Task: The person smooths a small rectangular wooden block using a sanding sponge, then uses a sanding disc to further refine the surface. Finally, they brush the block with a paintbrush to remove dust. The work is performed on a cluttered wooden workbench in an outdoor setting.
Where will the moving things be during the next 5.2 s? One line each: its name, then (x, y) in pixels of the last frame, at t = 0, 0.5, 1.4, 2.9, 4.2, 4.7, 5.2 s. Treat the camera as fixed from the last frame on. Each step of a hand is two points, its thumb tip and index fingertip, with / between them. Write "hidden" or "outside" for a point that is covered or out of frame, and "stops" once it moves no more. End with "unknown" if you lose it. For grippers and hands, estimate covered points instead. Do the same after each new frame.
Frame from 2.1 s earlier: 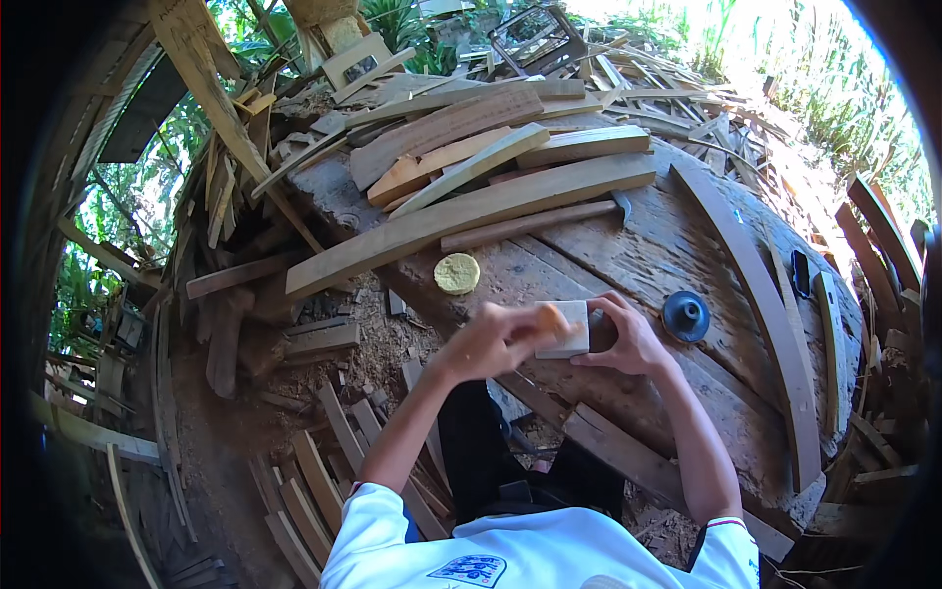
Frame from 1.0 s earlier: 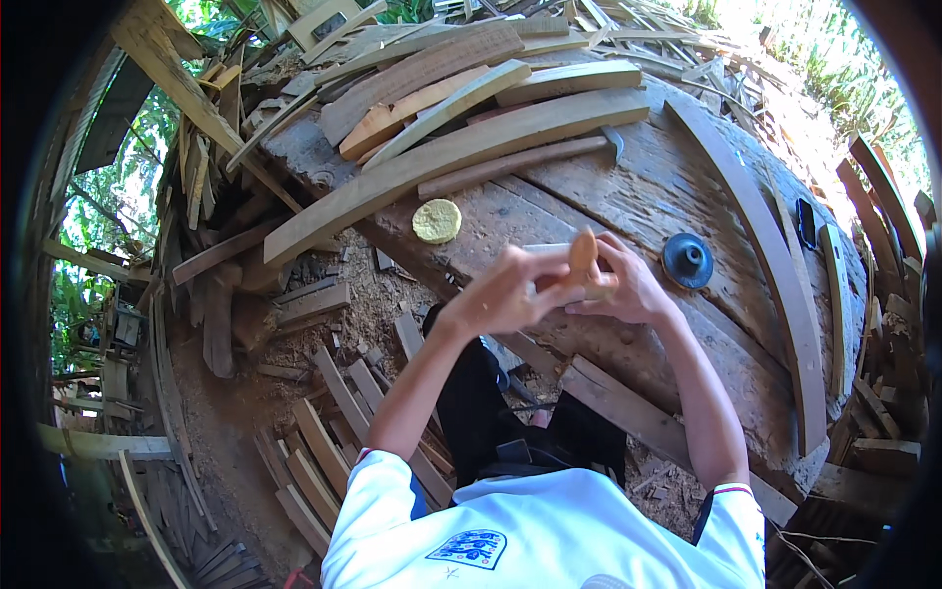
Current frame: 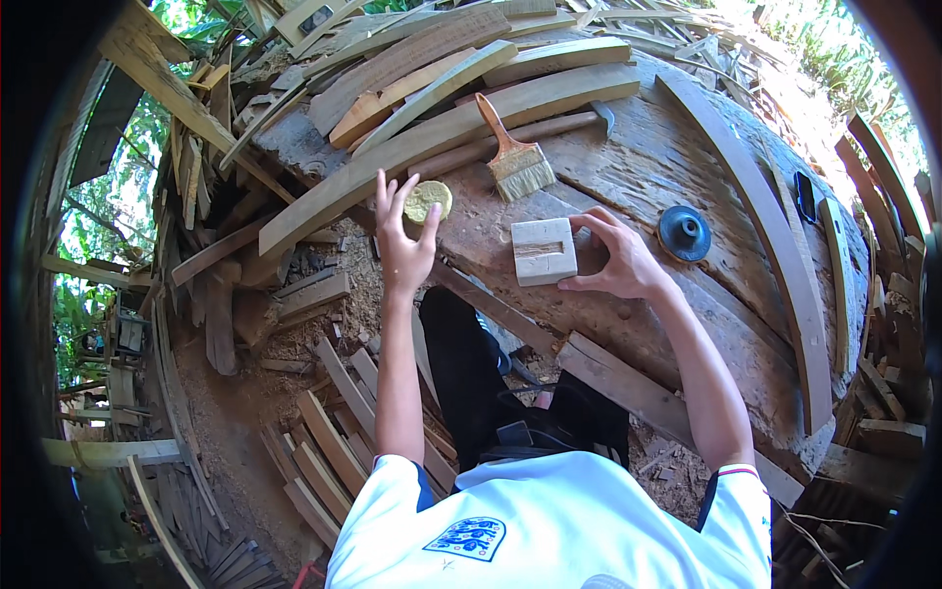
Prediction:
round yellow sanding disc: (427, 202) (427, 202) (429, 201) (555, 252) (514, 241) (556, 246) (550, 238)
left hand: (438, 205)/(417, 177) (502, 242)/(487, 217) (447, 217)/(432, 191) (564, 278)/(575, 260) (534, 268)/(545, 249) (566, 277)/(579, 262) (569, 268)/(579, 255)
right hand: (564, 286)/(568, 222) (563, 287)/(567, 221) (562, 286)/(576, 200) (565, 295)/(570, 225) stops

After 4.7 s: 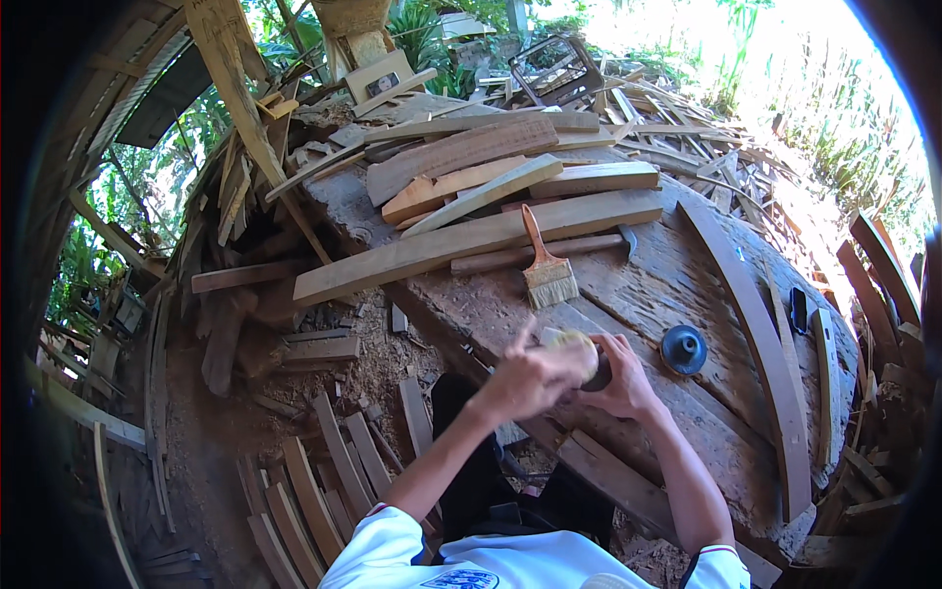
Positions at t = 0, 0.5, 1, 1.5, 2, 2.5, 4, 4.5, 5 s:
round yellow sanding disc: (574, 352) (570, 345) (538, 342) (568, 376) (536, 335) (585, 363) (581, 371) (539, 341) (583, 373)
left hand: (577, 379)/(590, 368) (580, 373)/(591, 362) (550, 367)/(561, 356) (569, 399)/(583, 389) (548, 351)/(554, 332) (595, 390)/(606, 382) (591, 398)/(602, 394) (547, 364)/(559, 349) (587, 398)/(598, 389)

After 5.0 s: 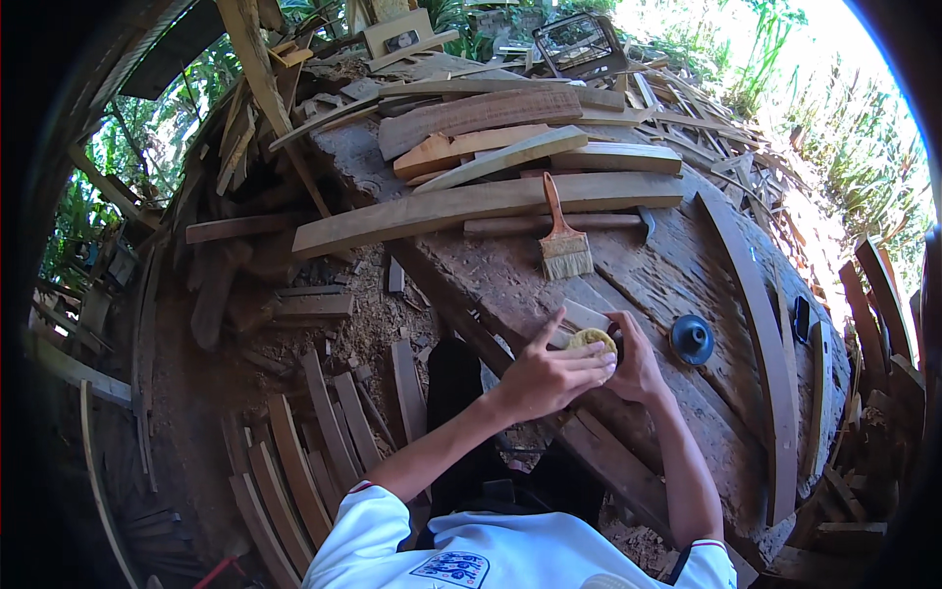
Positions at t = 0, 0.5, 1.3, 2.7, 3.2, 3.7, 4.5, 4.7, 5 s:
round yellow sanding disc: (592, 350) (580, 303) (541, 309) (575, 306) (549, 314) (545, 320) (549, 301) (588, 349) (584, 337)
small slotted wooden block: (580, 328) (580, 333) (572, 328) (573, 335) (566, 342) (572, 333) (573, 322) stops
left hand: (593, 377)/(605, 369) (594, 322)/(598, 314) (551, 330)/(561, 318) (588, 322)/(594, 320) (568, 319)/(564, 312) (551, 341)/(557, 318) (557, 322)/(566, 305) (587, 373)/(601, 364) (584, 361)/(596, 351)

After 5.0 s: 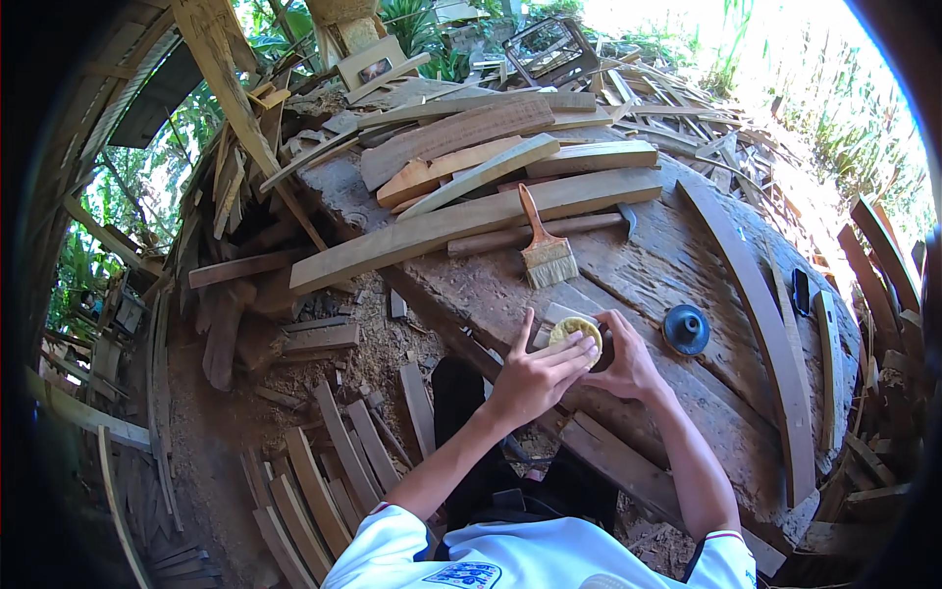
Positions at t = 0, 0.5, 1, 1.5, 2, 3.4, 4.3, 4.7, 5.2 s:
round yellow sanding disc: (575, 340) (554, 299) (573, 330) (556, 315) (551, 303) (553, 308) (540, 330) (579, 355) (566, 327)
left hand: (578, 364)/(590, 353) (567, 320)/(575, 316) (581, 356)/(592, 344) (562, 339)/(572, 326) (568, 332)/(577, 325) (563, 328)/(572, 325) (547, 357)/(558, 340) (576, 380)/(589, 374) (576, 352)/(582, 351)

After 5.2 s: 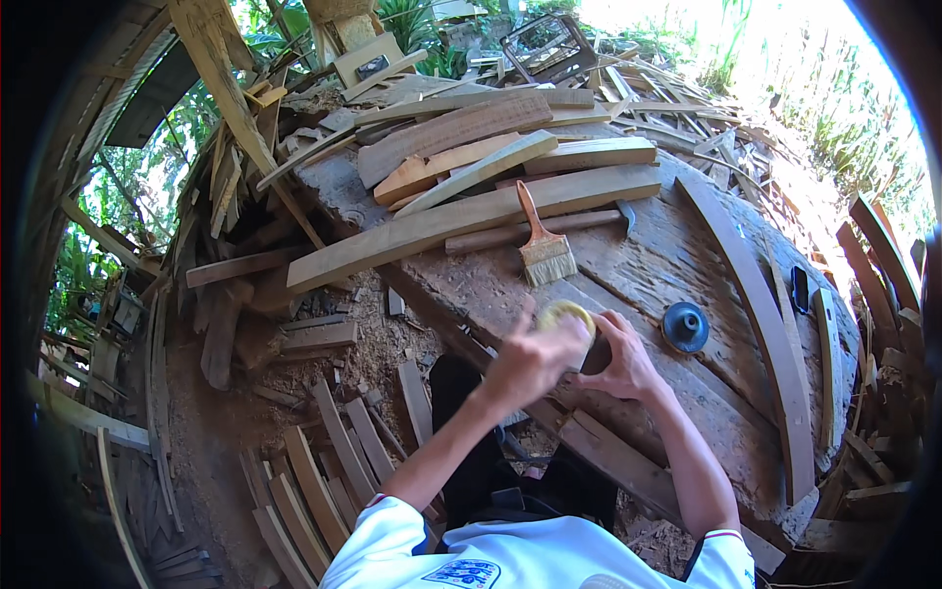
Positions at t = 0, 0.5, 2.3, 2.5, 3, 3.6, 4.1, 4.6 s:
round yellow sanding disc: (565, 325) (555, 303) (548, 333) (567, 355) (545, 315) (564, 303) (576, 328) (547, 320)
left hand: (575, 351)/(581, 349) (566, 317)/(578, 311) (548, 359)/(561, 344) (567, 380)/(581, 368) (562, 344)/(571, 331) (573, 328)/(583, 320) (578, 349)/(587, 342) (554, 346)/(566, 330)
right hand: (575, 380)/(583, 314) (576, 378)/(600, 283) (577, 377)/(585, 293) stops

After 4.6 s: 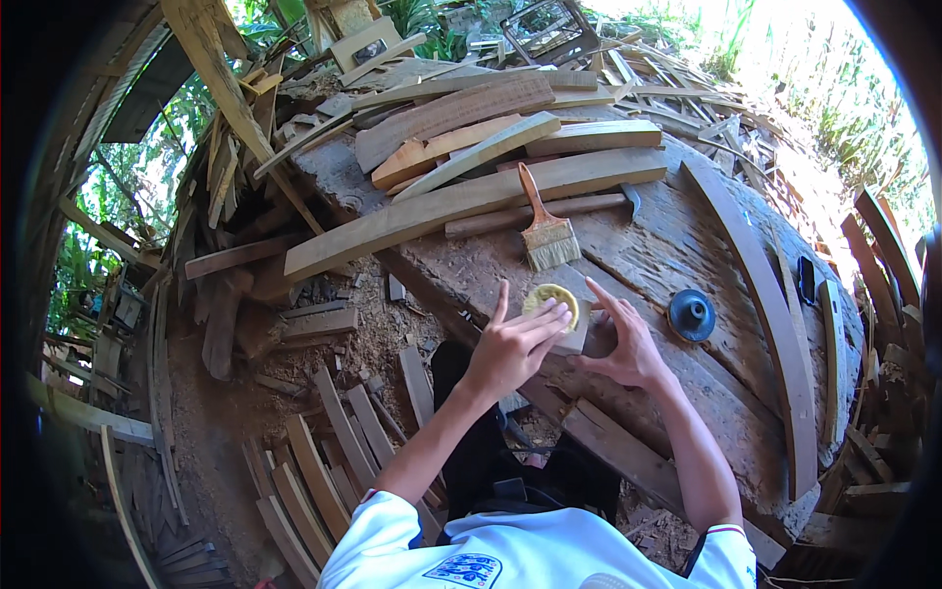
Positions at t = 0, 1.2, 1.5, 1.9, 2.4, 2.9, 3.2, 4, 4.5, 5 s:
round yellow sanding disc: (551, 309) (555, 285) (569, 288) (558, 284) (576, 311) (548, 312) (550, 321) (577, 301) (573, 304) (568, 324)
left hand: (558, 336)/(570, 319) (567, 312)/(577, 299) (580, 309)/(589, 299) (571, 299)/(583, 294) (582, 335)/(595, 322) (557, 340)/(571, 327) (557, 355)/(570, 339) (582, 330)/(587, 324) (571, 357)/(547, 267) (575, 353)/(554, 290)
right hand: (577, 365)/(593, 277) (578, 364)/(595, 287) (580, 364)/(601, 275) (584, 367)/(605, 272) (579, 365)/(602, 271) (577, 367)/(602, 272) (580, 367)/(600, 273) (578, 361)/(590, 276) (571, 351)/(565, 310) (577, 359)/(556, 332)

